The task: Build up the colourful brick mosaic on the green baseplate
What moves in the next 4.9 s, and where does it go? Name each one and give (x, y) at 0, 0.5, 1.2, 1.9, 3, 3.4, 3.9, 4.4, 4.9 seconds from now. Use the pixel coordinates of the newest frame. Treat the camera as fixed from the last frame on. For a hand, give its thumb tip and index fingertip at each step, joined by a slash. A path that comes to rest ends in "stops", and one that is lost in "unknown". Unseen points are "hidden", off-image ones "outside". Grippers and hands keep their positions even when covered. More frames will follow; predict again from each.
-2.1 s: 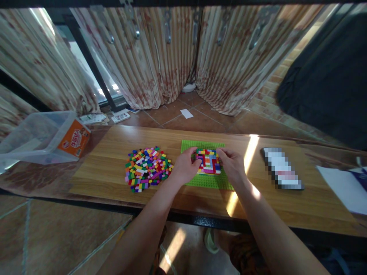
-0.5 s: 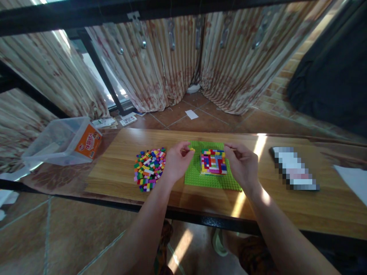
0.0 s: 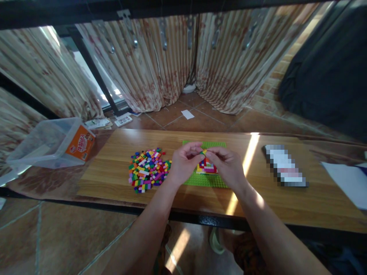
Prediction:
small yellow brick: (205, 152) (212, 151) (216, 156) hidden hidden hidden hidden hidden hidden
left hand: (204, 157)/(203, 146) (201, 156)/(201, 148) (199, 163)/(205, 156) (201, 166)/(209, 160) (201, 166)/(208, 161) (201, 166)/(208, 162) (201, 166)/(208, 161) (201, 166)/(209, 162) (200, 165)/(207, 158)
right hand: (205, 153)/(204, 155) (216, 150)/(213, 153) (219, 155)/(217, 158) (215, 155)/(218, 159) (221, 160)/(214, 156) (223, 157)/(222, 157) (217, 154)/(213, 157) (214, 153)/(213, 153) (214, 151)/(216, 150)

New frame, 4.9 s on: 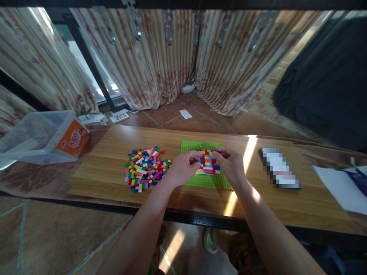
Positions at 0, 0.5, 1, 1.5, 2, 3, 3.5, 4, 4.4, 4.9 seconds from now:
left hand: (199, 165)/(206, 159) (197, 162)/(203, 155) (202, 158)/(204, 153) (198, 156)/(202, 151) (198, 157)/(202, 153) (169, 150)/(171, 147) (163, 165)/(172, 161) (167, 162)/(172, 162) (182, 155)/(187, 151) (199, 153)/(199, 150)
right hand: (213, 151)/(214, 151) (212, 152)/(213, 151) (208, 157)/(205, 154) (220, 151)/(216, 153) (211, 153)/(208, 154) (208, 151)/(206, 150) (210, 151)/(207, 150) (213, 150)/(211, 149) (212, 152)/(208, 149) (198, 160)/(197, 156)

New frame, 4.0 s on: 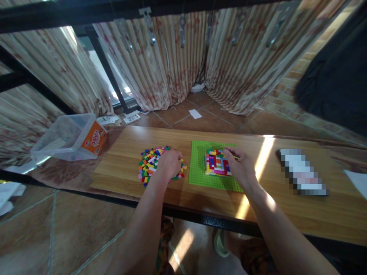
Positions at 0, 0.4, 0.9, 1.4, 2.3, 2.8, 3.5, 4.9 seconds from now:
left hand: (178, 161)/(182, 161) (193, 155)/(197, 151) (211, 152)/(211, 150) (217, 156)/(213, 157) (209, 149)/(205, 154) (209, 150)/(205, 153) stops
right hand: (225, 150)/(223, 149) (224, 152)/(220, 149) (209, 159)/(208, 156) (214, 157)/(211, 157) (223, 155)/(219, 155) (221, 153)/(217, 155) (214, 154)/(211, 155) (219, 154)/(216, 154)

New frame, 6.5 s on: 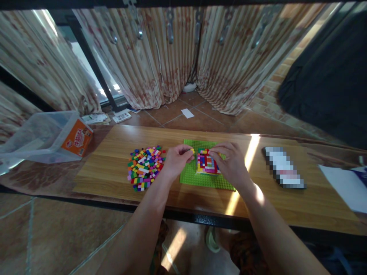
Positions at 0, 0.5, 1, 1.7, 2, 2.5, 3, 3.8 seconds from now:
small yellow brick: (193, 150) (195, 153) (197, 154) (201, 153) (205, 152) hidden hidden hidden
left hand: (195, 152)/(194, 151) (196, 155)/(197, 154) (198, 155)/(199, 154) (204, 156)/(201, 154) (204, 155)/(201, 153) (194, 158)/(198, 154) (197, 160)/(203, 157) (193, 156)/(198, 152)
right hand: (211, 151)/(208, 154) (205, 153)/(206, 153) (203, 152)/(206, 150) (202, 152)/(201, 157) (206, 149)/(205, 154) (203, 152)/(200, 154) (207, 149)/(204, 149) (204, 149)/(201, 150)

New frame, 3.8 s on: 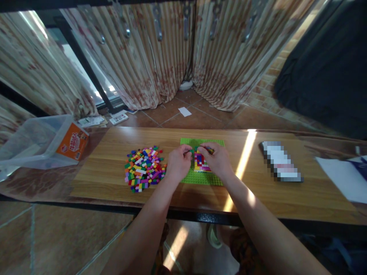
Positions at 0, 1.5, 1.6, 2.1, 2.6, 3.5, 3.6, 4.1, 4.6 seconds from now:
small orange brick: hidden hidden hidden hidden hidden hidden hidden (177, 148) (195, 148)
small pale pink-white brick: hidden hidden hidden hidden hidden hidden hidden (175, 151) (195, 152)
left hand: (190, 154)/(194, 151) (194, 152)/(198, 154) (195, 151)/(197, 153) (197, 153)/(196, 153) (168, 149)/(172, 146) (153, 156)/(155, 154) (153, 156)/(156, 155) (176, 150)/(173, 151) (203, 154)/(199, 153)
right hand: (200, 147)/(198, 148) (203, 148)/(199, 148) (203, 147)/(199, 148) (203, 148)/(199, 148) (208, 146)/(206, 146) (201, 148)/(198, 149) (201, 148)/(198, 149) (201, 146)/(198, 144) (199, 148)/(198, 150)

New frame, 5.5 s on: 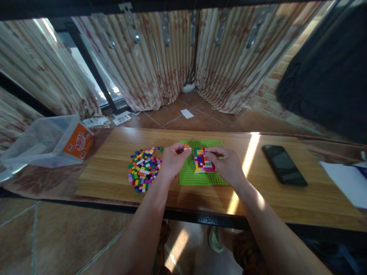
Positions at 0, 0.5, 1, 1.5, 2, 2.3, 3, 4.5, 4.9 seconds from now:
small orange brick: (187, 146) (190, 151) (191, 152) (191, 152) (198, 151) (200, 149) (205, 151) hidden hidden
small pale pink-white brick: (188, 149) (192, 153) (193, 155) (193, 155) (199, 154) (200, 154) (191, 150) (199, 154) (204, 157)
left hand: (191, 150)/(190, 151) (193, 154)/(192, 156) (192, 156)/(193, 157) (192, 156)/(193, 158) (202, 155)/(201, 157) (201, 152)/(200, 154) (192, 145)/(191, 150) (200, 155)/(201, 156) (202, 157)/(203, 157)
right hand: (206, 152)/(204, 153) (200, 154)/(196, 156) (199, 152)/(202, 148) (198, 153)/(201, 147) (202, 150)/(199, 151) (202, 150)/(200, 154) (207, 151)/(205, 152) (201, 150)/(200, 151) (204, 152)/(202, 154)

